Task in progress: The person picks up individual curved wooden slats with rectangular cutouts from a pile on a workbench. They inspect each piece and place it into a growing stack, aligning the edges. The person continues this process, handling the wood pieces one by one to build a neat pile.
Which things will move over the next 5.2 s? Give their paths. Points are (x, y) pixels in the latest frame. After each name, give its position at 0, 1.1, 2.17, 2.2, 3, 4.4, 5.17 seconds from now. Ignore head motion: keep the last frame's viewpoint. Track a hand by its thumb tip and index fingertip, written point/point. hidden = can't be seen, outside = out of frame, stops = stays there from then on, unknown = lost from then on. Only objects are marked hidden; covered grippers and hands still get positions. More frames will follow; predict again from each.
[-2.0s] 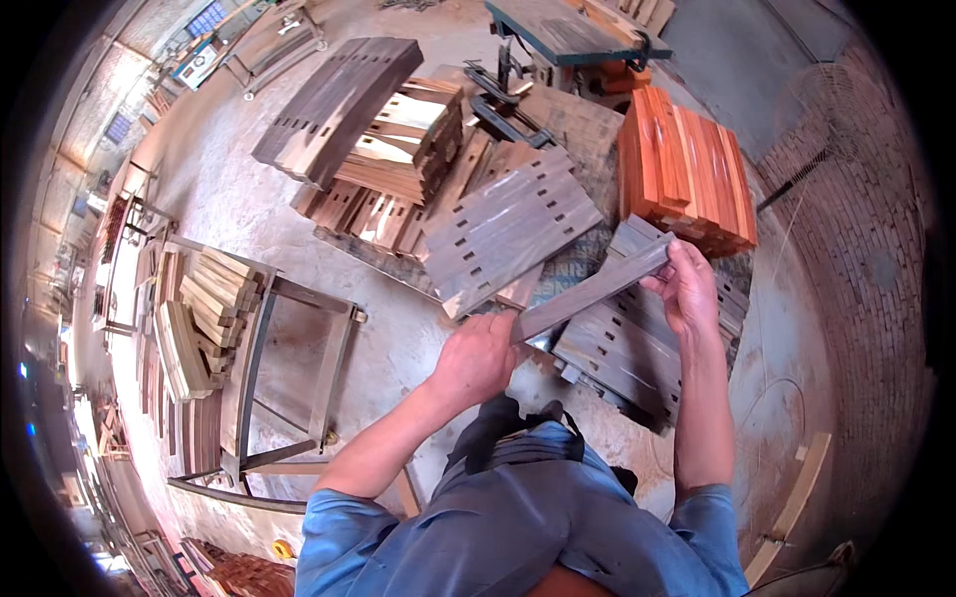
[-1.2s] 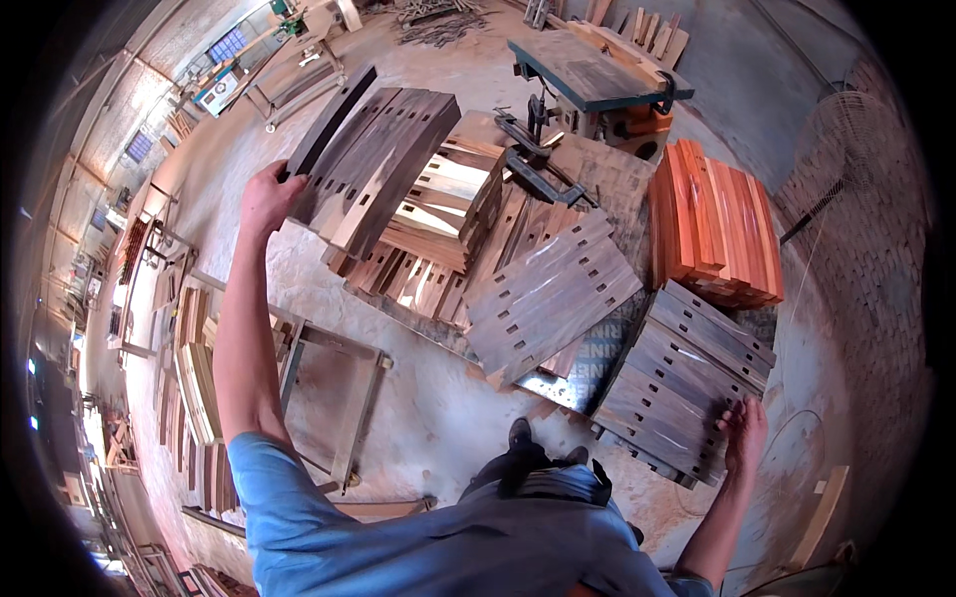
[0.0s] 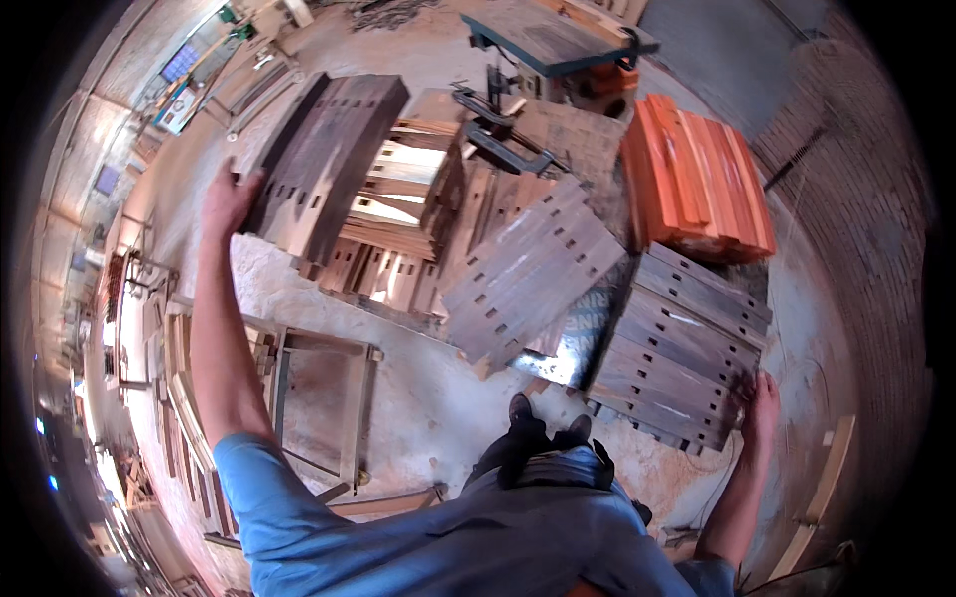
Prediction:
dark curved slotted wooden slat: (284, 137) (266, 149) (266, 149) (266, 149) (266, 149) (266, 149) hidden
grey curved slotted wooden slat: (698, 303) (688, 311) (497, 206) (495, 206) (502, 215) hidden (489, 218)
dark grey curved slotted wooden slat: (704, 288) (704, 288) (704, 288) (704, 288) (701, 290) (534, 229) (282, 121)
left hand: (254, 172)/(230, 159) (606, 292)/(601, 281) (457, 261)/(442, 246) (455, 259)/(439, 245) (487, 299)/(480, 270) (484, 301)/(488, 318) (261, 172)/(244, 171)
right hand: (762, 371)/(754, 369) (764, 338)/(764, 328) (727, 288)/(732, 278) (734, 295)/(740, 285) (743, 333)/(759, 316) (748, 307)/(758, 287) (724, 302)/(734, 276)

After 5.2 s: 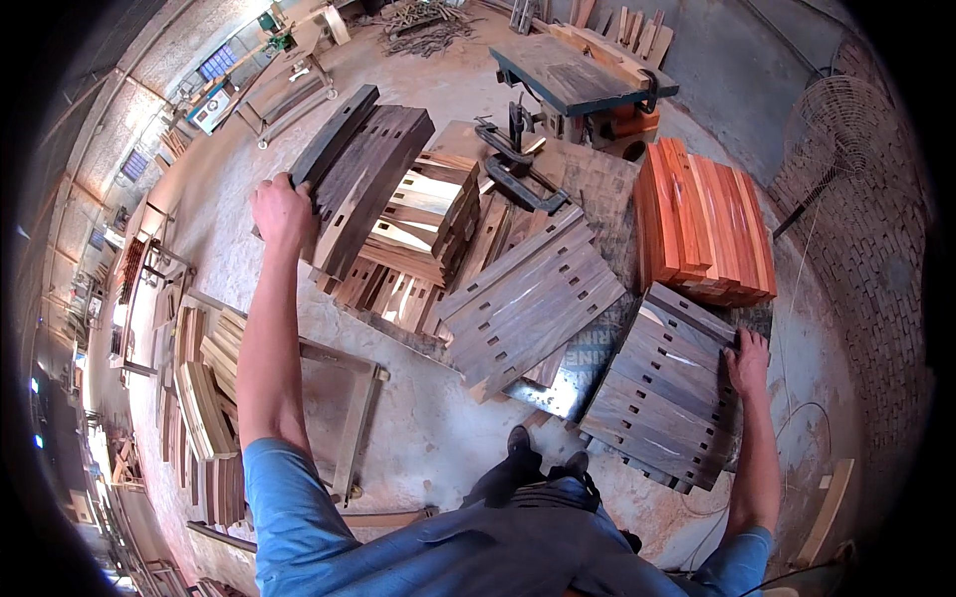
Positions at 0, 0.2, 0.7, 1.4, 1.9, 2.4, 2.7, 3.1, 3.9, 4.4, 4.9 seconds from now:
dark grey curved slotted wooden slat: (329, 140) (331, 142) (315, 138) (316, 163) (316, 163) (316, 163) hidden hidden hidden hidden hidden
brown curved slotted wooden slat: (695, 312) (695, 312) (686, 314) (690, 365) (622, 383) (375, 157) (339, 137) (325, 138) (336, 161) stops
curved slotted slat with pale edge: (645, 451) (645, 451) (645, 451) (645, 451) (645, 451) (645, 451) (645, 451) (645, 451) (644, 460) (646, 457) (672, 460)
left hand: (305, 185)/(288, 181) (302, 181)/(287, 180) (285, 180)/(282, 179) (352, 164)/(345, 129) (584, 406)/(607, 358) (358, 200)/(332, 195) (326, 173)/(310, 177) (305, 159)/(293, 145) (577, 419)/(576, 403) (573, 412)/(570, 410) (582, 439)/(583, 418)
right hand: (730, 354)/(742, 328) (732, 356)/(743, 332) (735, 351)/(735, 334) (713, 401)/(694, 414) (663, 415)/(679, 391) (740, 378)/(745, 361) (748, 400)/(751, 389) (757, 400)/(762, 395) (715, 474)/(712, 469) (708, 475)/(704, 468) (738, 475)/(742, 456)

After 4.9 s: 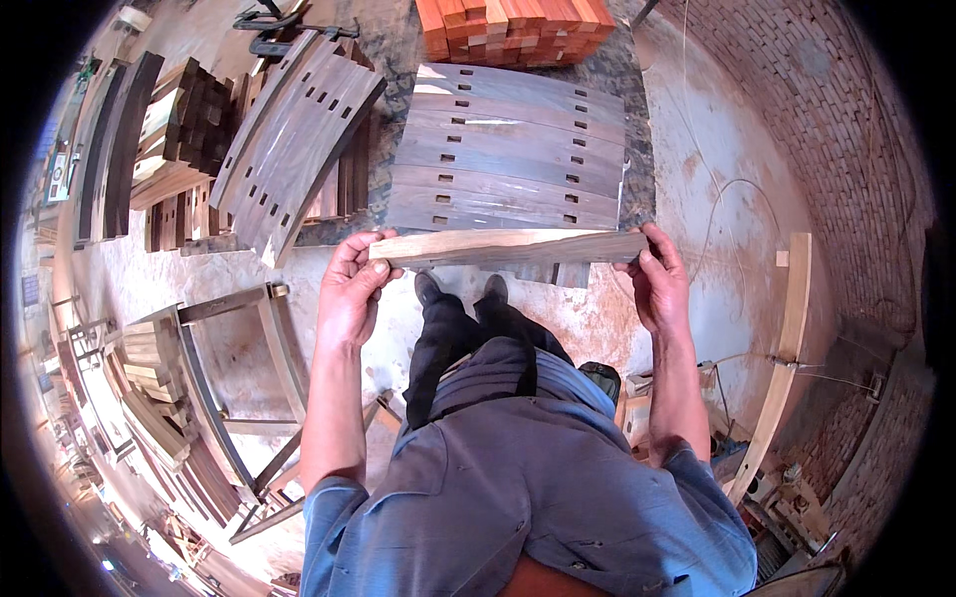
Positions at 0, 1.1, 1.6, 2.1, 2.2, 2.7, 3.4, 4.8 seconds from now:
curved slotted slat with pale edge: (508, 248) (417, 207) (297, 110) (288, 96) (288, 95) (287, 93) (267, 119) (267, 119)
grey curved slotted wooden slat: (505, 221) (505, 221) (505, 221) (505, 221) (505, 221) (502, 233) (524, 233) (390, 179)
left hand: (382, 261)/(377, 234) (348, 278)/(318, 235) (270, 184)/(249, 176) (264, 156)/(237, 131) (266, 151)/(240, 126) (278, 146)/(253, 119) (421, 258)/(416, 206) (310, 240)/(294, 211)
right hand: (643, 251)/(641, 225) (539, 141)/(523, 137) (586, 140)/(583, 134) (638, 230)/(642, 224) (626, 237)/(628, 232) (617, 246)/(609, 247) (662, 258)/(658, 214) (507, 135)/(497, 113)

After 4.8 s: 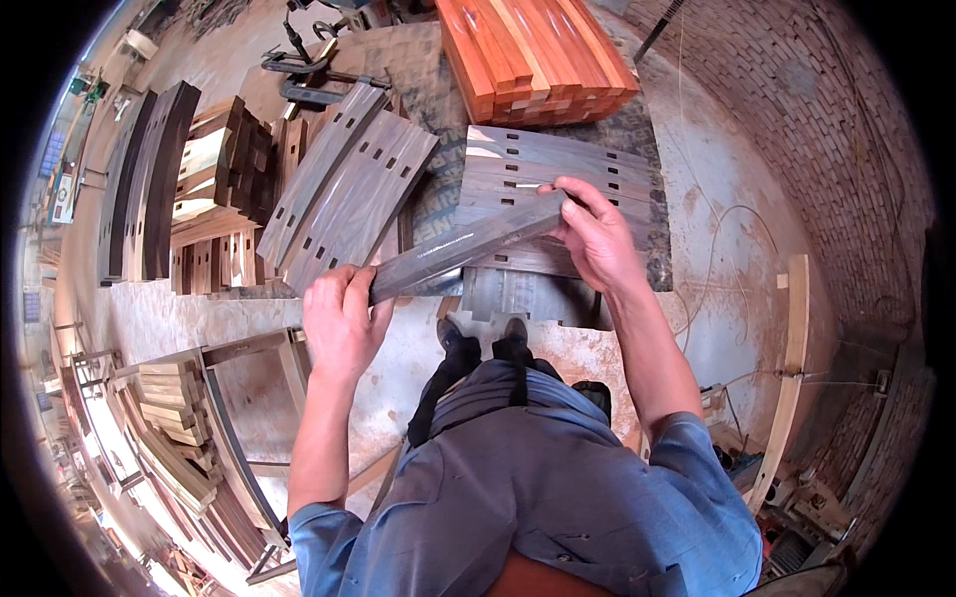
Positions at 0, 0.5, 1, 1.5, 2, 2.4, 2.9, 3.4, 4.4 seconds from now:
grey curved slotted wooden slat: (466, 243) (414, 234) (348, 182) (338, 172) (331, 183) stops
grey-brown curved slotted wooden slat: (547, 260) (547, 260) (547, 260) (547, 260) (547, 260) (544, 270) (543, 276) (506, 262) (350, 202)
left hand: (380, 297)/(370, 270) (374, 295)/(382, 305) (325, 260)/(305, 244) (320, 229)/(301, 211) (371, 242)/(355, 211) (452, 260)/(452, 258) (428, 260)/(434, 288) (381, 291)/(385, 284) (323, 295)/(290, 284)
right hand: (566, 204)/(555, 183) (593, 198)/(580, 184) (668, 261)/(659, 253) (671, 281)/(667, 274) (652, 280)/(653, 271) (645, 275)/(635, 273) (657, 250)/(644, 278) (622, 222)/(606, 223) (408, 123)/(419, 105)

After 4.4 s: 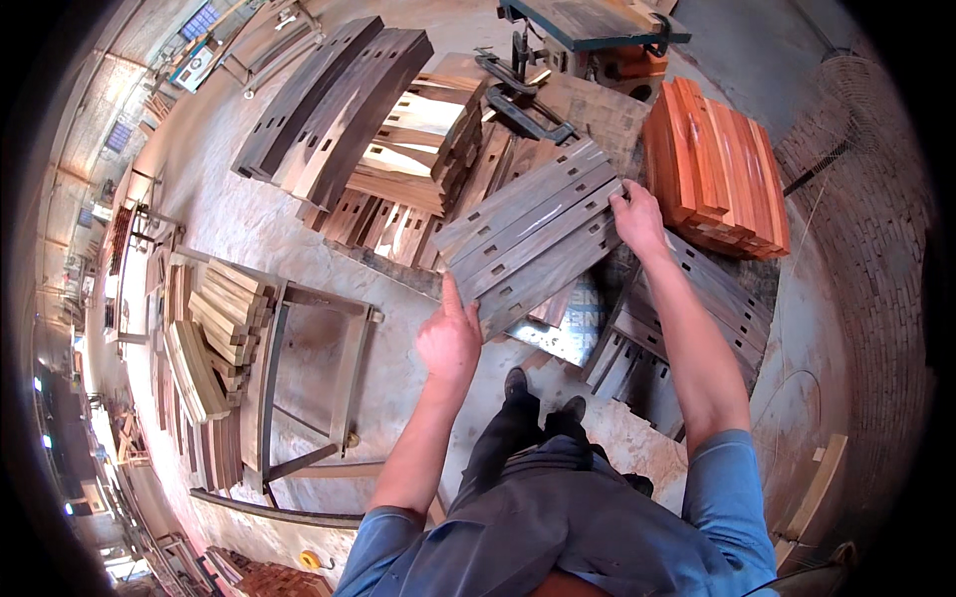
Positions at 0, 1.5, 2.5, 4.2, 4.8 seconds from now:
brown curved slotted wooden slat: hidden (683, 366) (598, 334) (546, 235) (546, 235)
left hand: (473, 308)/(448, 281) (596, 357)/(606, 328) (491, 357)/(493, 341) (347, 178)/(353, 145) (709, 504)/(732, 484)
right hand: (616, 195)/(626, 183) (760, 401)/(771, 377) (717, 317)/(704, 304) (746, 384)/(750, 379) (745, 371)/(744, 366)

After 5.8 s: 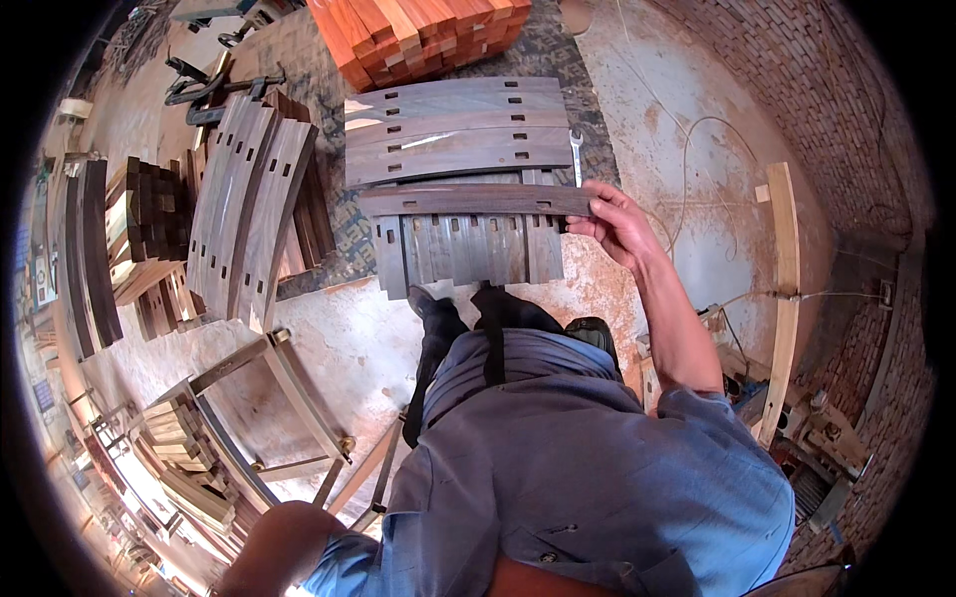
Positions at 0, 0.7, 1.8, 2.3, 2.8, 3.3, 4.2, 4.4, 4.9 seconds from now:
dark brown curved slotted wooden slat: (475, 200) (461, 242) (74, 260) stops
curved slotted slat with pale tip: (451, 88) (451, 88) (451, 88) (451, 88) (453, 89) (454, 104) (441, 105) (423, 127) (387, 161)
row of grey slotted wooden slats: (457, 133) (457, 133) (457, 133) (459, 136) (461, 140) (464, 157) (465, 171) stops
left hand: (367, 517)/(373, 506) (410, 281)/(390, 235) (81, 251)/(67, 244) (354, 166)/(336, 159) (355, 121)/(358, 118) (358, 139)/(361, 137) (311, 129)/(331, 138) (295, 150)/(317, 166) (267, 197)/(299, 231)
right hand: (590, 199)/(579, 186) (642, 191)/(630, 141) (603, 185)/(604, 176) (576, 131)/(578, 129) (554, 97)/(558, 89) (559, 110)/(561, 100) (589, 77)/(570, 83) (580, 83)/(560, 88) (547, 85)/(529, 79)

